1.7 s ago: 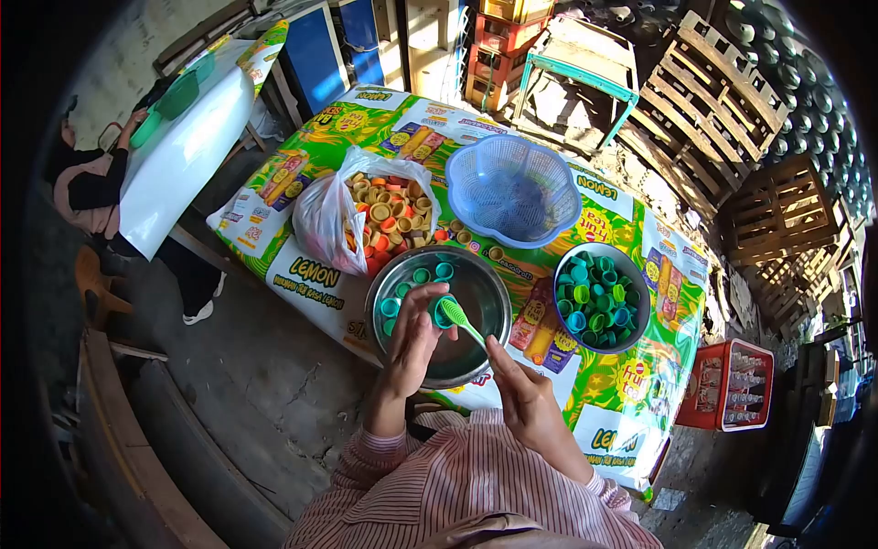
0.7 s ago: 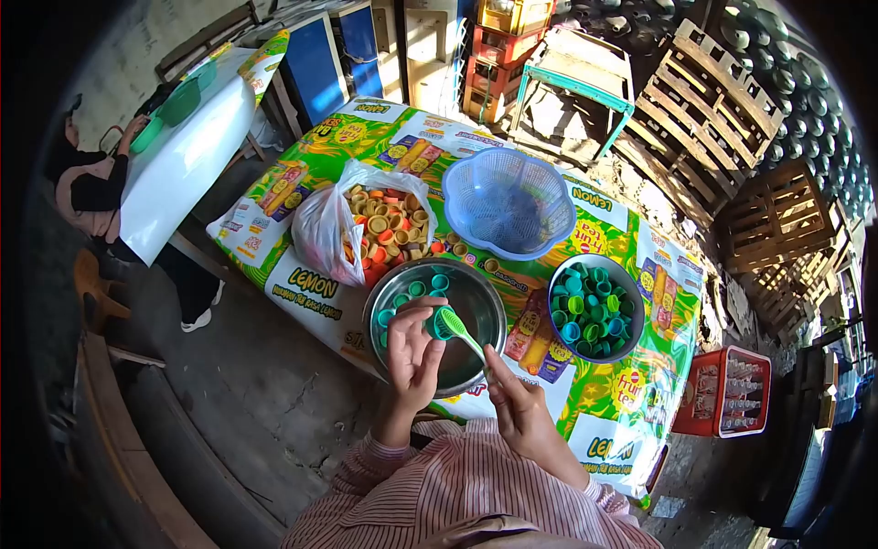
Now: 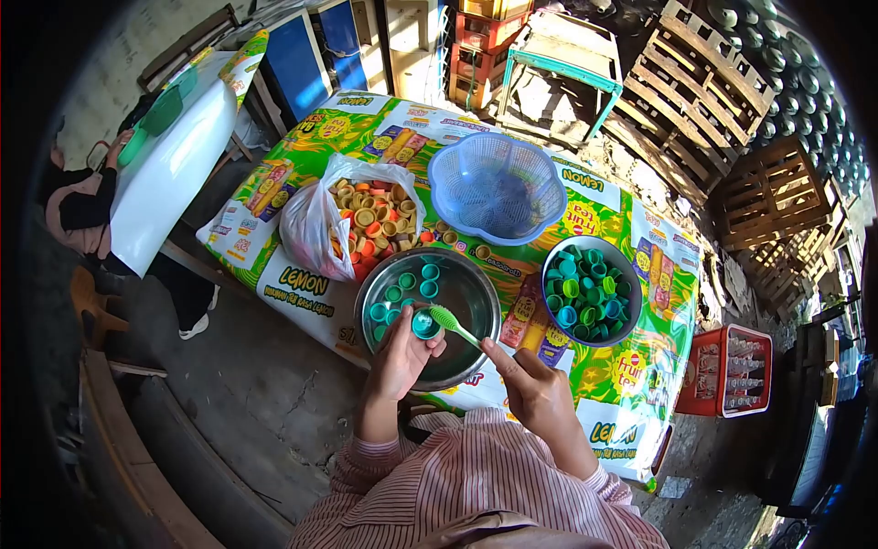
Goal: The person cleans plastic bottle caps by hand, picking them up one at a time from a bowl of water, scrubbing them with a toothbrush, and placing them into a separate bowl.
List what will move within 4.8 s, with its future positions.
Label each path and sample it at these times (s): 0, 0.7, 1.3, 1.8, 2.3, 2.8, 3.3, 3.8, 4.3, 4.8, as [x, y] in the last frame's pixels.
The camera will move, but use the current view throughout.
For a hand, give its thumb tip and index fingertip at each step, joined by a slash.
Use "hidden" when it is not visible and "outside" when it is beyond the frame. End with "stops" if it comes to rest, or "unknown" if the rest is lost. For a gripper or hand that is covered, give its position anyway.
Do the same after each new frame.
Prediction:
green toothbrush: [466, 336] [463, 339] [507, 340] [487, 373] [620, 293] [556, 318] [527, 335] [509, 337] [497, 340] [500, 338]
teal bottle cap: [425, 324] [428, 324] [440, 316] [479, 347] hidden hidden hidden hidden hidden hidden
teal bottle cap: hidden hidden hidden hidden hidden [447, 336] [449, 333] [447, 321] [438, 326] [424, 350]
left hand: [402, 306]/[434, 312] [407, 312]/[437, 310] [445, 324]/[437, 305] [474, 365]/[473, 334] [400, 322]/[396, 297] [450, 346]/[453, 326] [451, 338]/[458, 319] [455, 328]/[452, 311] [444, 341]/[436, 320] [435, 345]/[423, 330]
right hand: [505, 377]/[486, 338] [504, 382]/[481, 343] [499, 382]/[522, 329] [488, 379]/[490, 354] [603, 322]/[635, 288] [550, 350]/[568, 316] [528, 366]/[541, 330] [511, 372]/[524, 334] [500, 375]/[509, 339] [502, 374]/[510, 340]

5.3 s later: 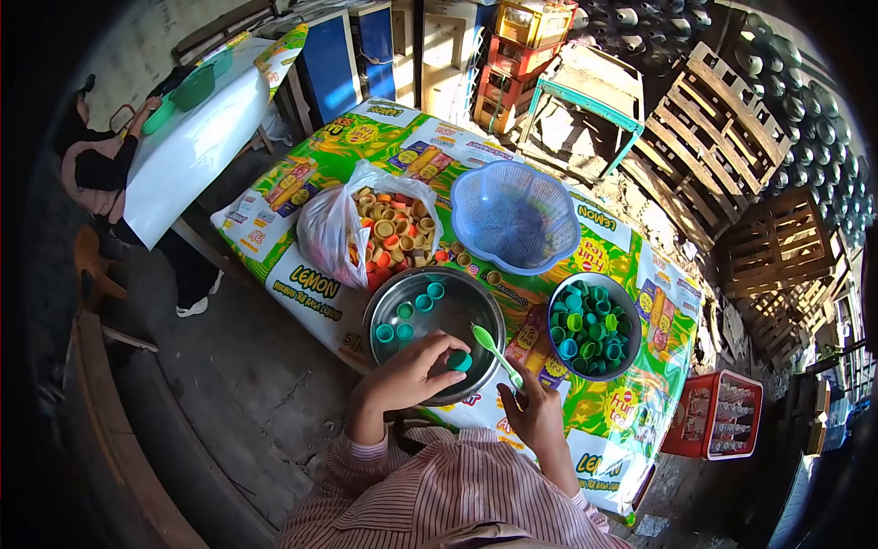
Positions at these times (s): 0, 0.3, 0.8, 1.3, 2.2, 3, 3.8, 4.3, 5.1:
green toothbrush: [499, 357] [497, 359] [542, 278] [469, 323] [470, 329] [468, 337] [492, 339] [490, 337] [501, 344]
teal bottle cap: [460, 361] [449, 349] [442, 265] [440, 299] [435, 297] [453, 299] [466, 310] [465, 307] [462, 323]
left hand: [464, 379]/[461, 354] [456, 362]/[450, 337] [433, 284]/[443, 234] [431, 326]/[441, 269] [403, 282]/[457, 285] [414, 285]/[463, 286] [463, 328]/[428, 243] [466, 330]/[414, 239] [472, 343]/[415, 240]
right hand: [500, 392]/[511, 359] [499, 392]/[509, 360] [540, 333]/[541, 301] [483, 381]/[481, 327] [504, 383]/[483, 334] [508, 392]/[486, 346] [520, 380]/[508, 337] [517, 380]/[505, 339] [513, 390]/[506, 350]

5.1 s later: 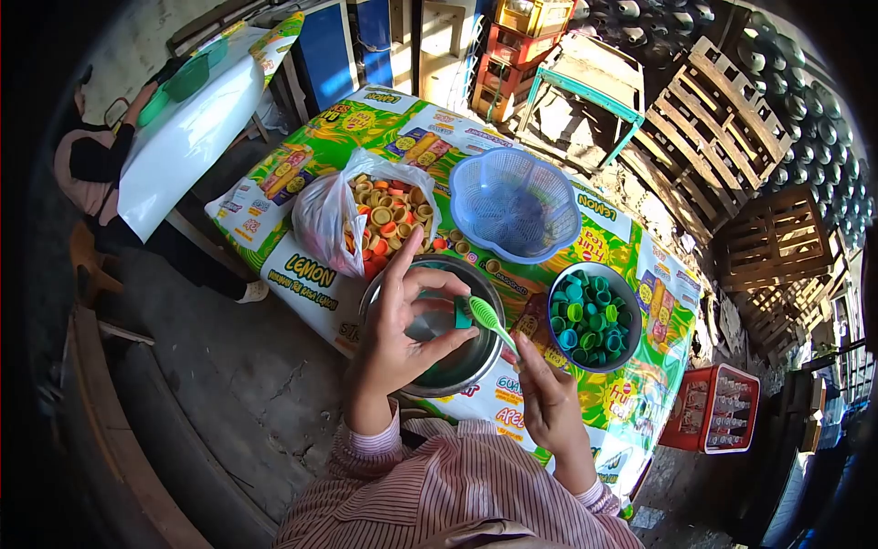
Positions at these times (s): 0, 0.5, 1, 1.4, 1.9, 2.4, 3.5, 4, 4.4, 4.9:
green toothbrush: [503, 335] [490, 338] [491, 329] [538, 317] [589, 306] [605, 315] [537, 338] [538, 336] [543, 320] [477, 332]
teal bottle cap: [464, 313] [459, 290] [462, 284] [485, 330] hidden hidden hidden hidden hidden hidden
green bottle cap: hidden hidden hidden hidden [414, 321] [414, 321] [447, 315] [457, 314] [459, 300] [451, 310]
left hand: [474, 334]/[416, 226] [451, 309]/[446, 244] [444, 296]/[453, 261] [475, 341]/[480, 311] [430, 361]/[425, 331] [447, 366]/[452, 345] [454, 318]/[460, 300] [453, 320]/[461, 302] [452, 308]/[458, 286] [442, 327]/[444, 292]
right hand: [515, 382]/[509, 342] [511, 373]/[505, 336] [510, 372]/[505, 329] [504, 358]/[512, 316] [575, 334]/[580, 333] [586, 339]/[632, 310] [527, 367]/[561, 327] [525, 366]/[548, 330] [537, 358]/[553, 322] [487, 380]/[491, 335]

